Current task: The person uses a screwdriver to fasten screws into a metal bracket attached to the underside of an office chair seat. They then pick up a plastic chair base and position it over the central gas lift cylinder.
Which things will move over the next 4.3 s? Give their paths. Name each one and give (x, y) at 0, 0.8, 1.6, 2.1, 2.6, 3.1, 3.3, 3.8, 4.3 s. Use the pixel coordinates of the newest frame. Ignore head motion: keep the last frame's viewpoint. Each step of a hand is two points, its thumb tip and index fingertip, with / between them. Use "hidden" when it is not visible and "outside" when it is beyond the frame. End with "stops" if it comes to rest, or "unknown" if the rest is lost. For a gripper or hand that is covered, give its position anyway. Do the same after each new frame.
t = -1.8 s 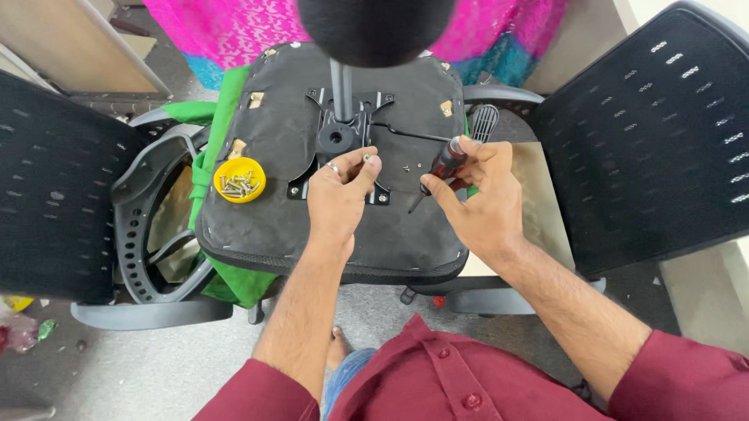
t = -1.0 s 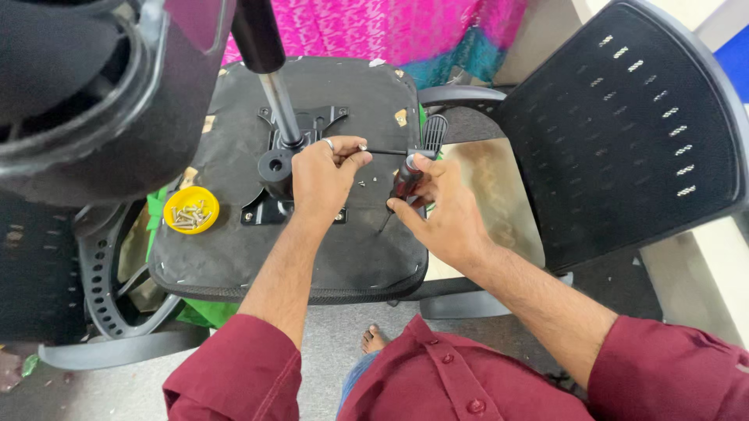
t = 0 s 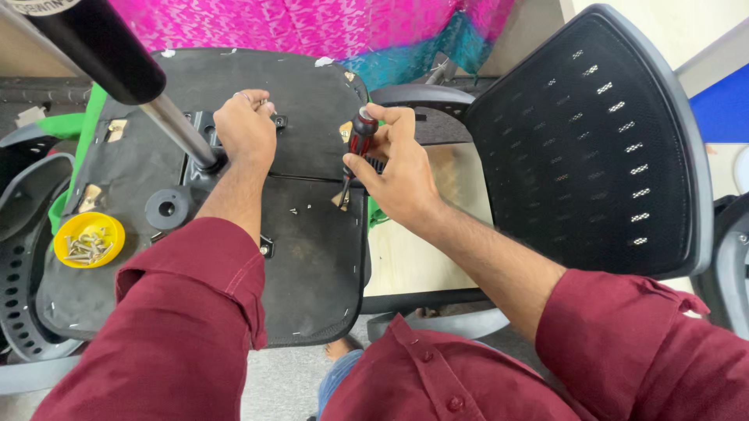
red and black screwdriver: (358, 145) (360, 136) (309, 61) (295, 42) (284, 46) (284, 45) (286, 44) (270, 43) (273, 44)
silver screw: (266, 103) (284, 109) stops
left hand: (268, 106)/(262, 95) (283, 115)/(285, 104) (316, 204)/(307, 162) (331, 209)/(309, 163) stops
right hand: (350, 158)/(372, 109) (352, 153)/(375, 103) (301, 74)/(330, 16) (293, 52)/(312, 5) (285, 56)/(295, 11) (282, 50)/(294, 5) (284, 48)/(297, 5) (272, 43)/(269, 7) (274, 41)/(269, 2)

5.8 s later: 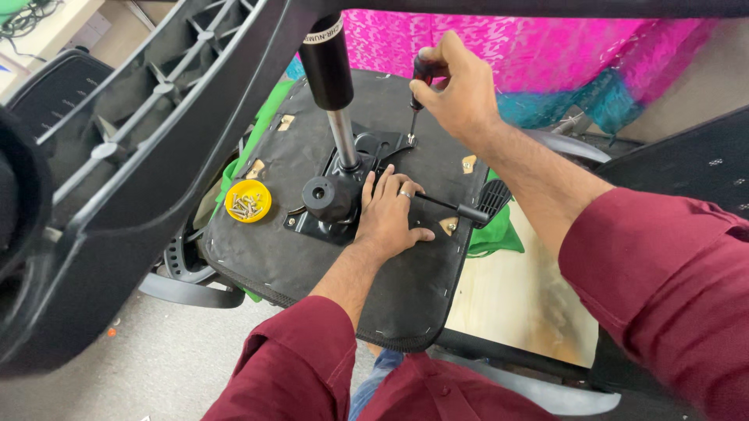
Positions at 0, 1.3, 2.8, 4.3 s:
left hand: (430, 239)/(418, 190) (403, 153)/(405, 92) (413, 150)/(417, 95) (411, 155)/(418, 104)

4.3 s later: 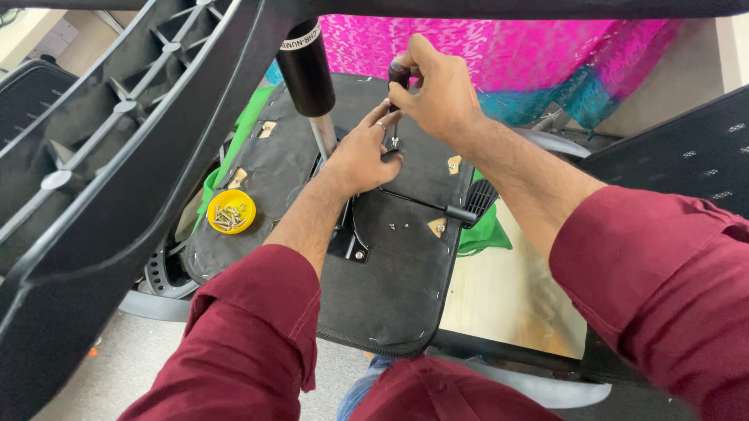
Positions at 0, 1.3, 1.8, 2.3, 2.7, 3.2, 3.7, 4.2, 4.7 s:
left hand: (396, 162)/(400, 110) (398, 160)/(393, 105) (383, 135)/(389, 96) (385, 149)/(390, 90) (386, 152)/(385, 85) (390, 144)/(372, 79) (400, 104)/(383, 71) (406, 85)/(393, 60) (403, 72)/(389, 59)
right hand: (395, 87)/(410, 68) (404, 82)/(422, 62) (404, 79)/(422, 62) (401, 82)/(416, 60) (399, 88)/(413, 66) (390, 96)/(405, 79) (406, 111)/(401, 85) (406, 207)/(408, 201) (406, 210)/(408, 200)

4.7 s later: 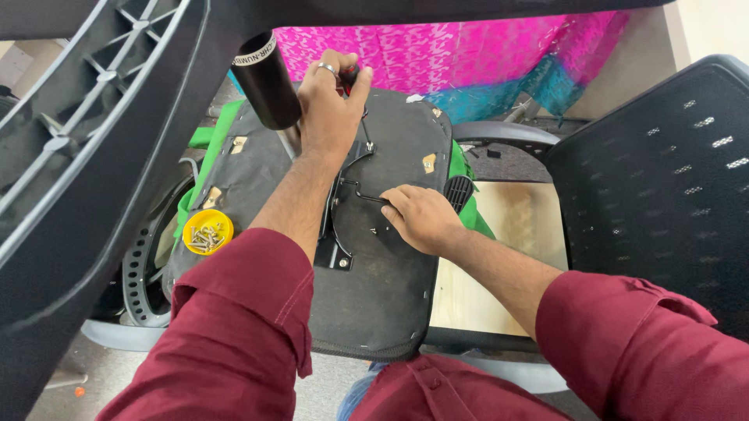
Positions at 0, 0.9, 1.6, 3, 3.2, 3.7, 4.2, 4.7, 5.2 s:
red and black screwdriver: (355, 96) (353, 87) (357, 103) (368, 92) (365, 93) (360, 91) (369, 90) (359, 92) (363, 92)
left hand: (367, 76)/(352, 65) (359, 77)/(350, 59) (367, 67)/(351, 62) (378, 78)/(373, 59) (387, 82)/(370, 74) (374, 76)/(363, 68) (380, 81)/(374, 54) (369, 73)/(362, 60) (373, 82)/(366, 61)

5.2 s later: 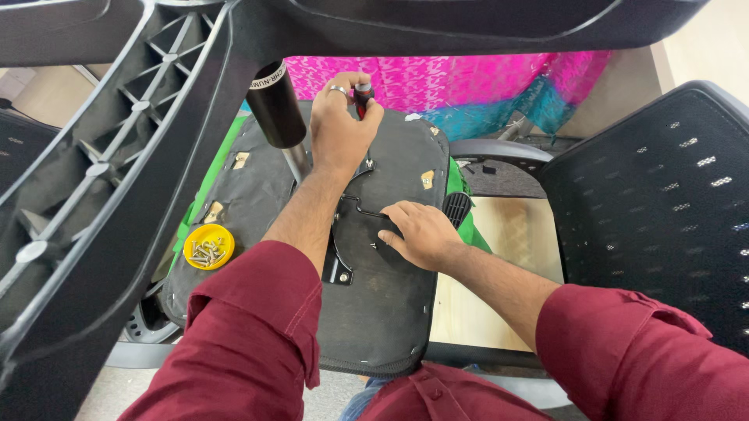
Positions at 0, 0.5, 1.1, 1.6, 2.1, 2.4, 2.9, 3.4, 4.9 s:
left hand: (374, 100)/(367, 81) (371, 97)/(360, 87) (368, 95)/(359, 82) (362, 104)/(355, 82) (370, 101)/(359, 86) (367, 98)/(358, 81) (368, 94)/(358, 84) (374, 98)/(361, 96) (370, 99)/(361, 88)

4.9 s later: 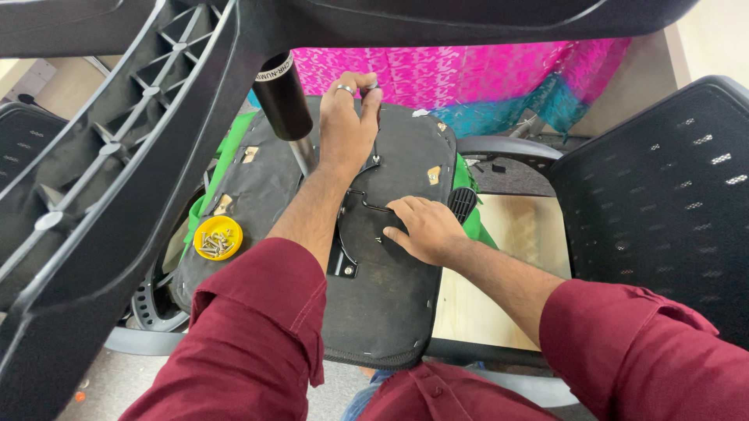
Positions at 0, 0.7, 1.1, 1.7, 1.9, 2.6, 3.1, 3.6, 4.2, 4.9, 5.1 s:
left hand: (379, 94)/(370, 83) (378, 96)/(371, 83) (379, 95)/(368, 85) (372, 97)/(365, 83) (375, 97)/(366, 83) (364, 119)/(347, 93) (366, 168)/(368, 152) (349, 165)/(353, 160) stops
right hand: (386, 232)/(392, 208) (386, 233)/(392, 210) (386, 232)/(392, 209) (386, 232)/(392, 209) (389, 207)/(391, 184) (378, 106)/(385, 85) (374, 96)/(380, 80) (368, 94)/(381, 81) (371, 87)/(375, 78) (373, 94)/(384, 83) (377, 95)/(383, 84)

